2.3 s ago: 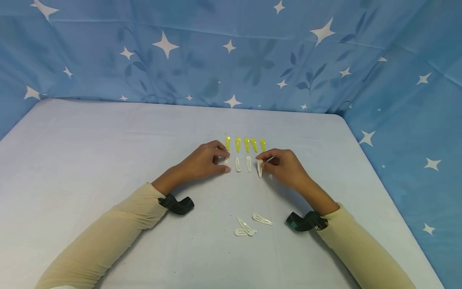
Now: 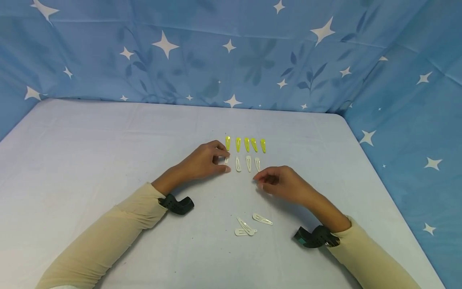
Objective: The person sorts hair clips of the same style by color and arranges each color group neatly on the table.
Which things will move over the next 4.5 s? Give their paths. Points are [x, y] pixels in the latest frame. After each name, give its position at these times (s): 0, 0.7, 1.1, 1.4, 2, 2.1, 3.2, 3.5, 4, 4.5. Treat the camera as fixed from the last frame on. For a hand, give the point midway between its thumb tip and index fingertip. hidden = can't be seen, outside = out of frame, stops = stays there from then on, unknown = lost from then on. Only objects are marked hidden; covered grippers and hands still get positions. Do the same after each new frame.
white snap hair clip: [262, 219] [262, 219] [262, 219] [260, 218] [260, 217] [260, 214] [268, 189] [270, 181] [269, 171] [269, 164]
right hand: [262, 185] [261, 209] [262, 214] [261, 218] [262, 216] [262, 215] [270, 188] [273, 179] [272, 167] [271, 160]

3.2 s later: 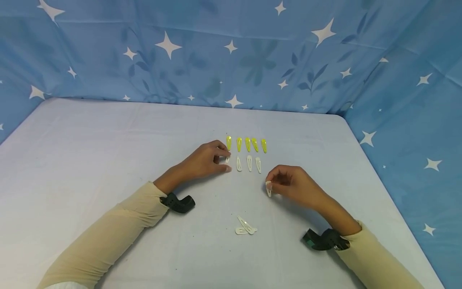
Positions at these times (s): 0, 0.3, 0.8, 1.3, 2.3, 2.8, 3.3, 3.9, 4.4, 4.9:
white snap hair clip: [269, 189] [271, 181] [270, 171] [270, 163] stops
right hand: [271, 187] [273, 179] [273, 167] [272, 159] [272, 160] [272, 159] [272, 154] [254, 180] [250, 203] [246, 219]

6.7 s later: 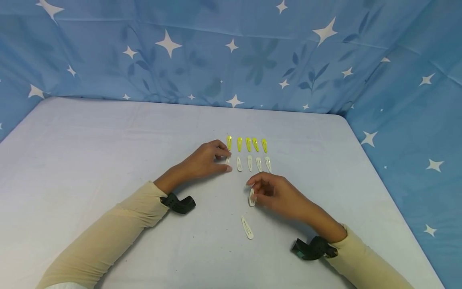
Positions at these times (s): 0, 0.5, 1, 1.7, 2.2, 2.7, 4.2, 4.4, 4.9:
white snap hair clip: [252, 197] [263, 180] [277, 163] stops
right hand: [254, 194] [268, 178] [280, 159] [281, 159] [282, 160] [281, 156] [252, 206] [249, 214] [245, 226]

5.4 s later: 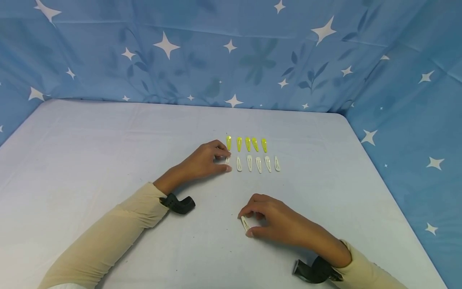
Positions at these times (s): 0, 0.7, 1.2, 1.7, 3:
white snap hair clip: [245, 225] [249, 215] [264, 191] [276, 173] [286, 162]
right hand: [246, 226] [251, 215] [265, 193] [279, 172] [289, 159]

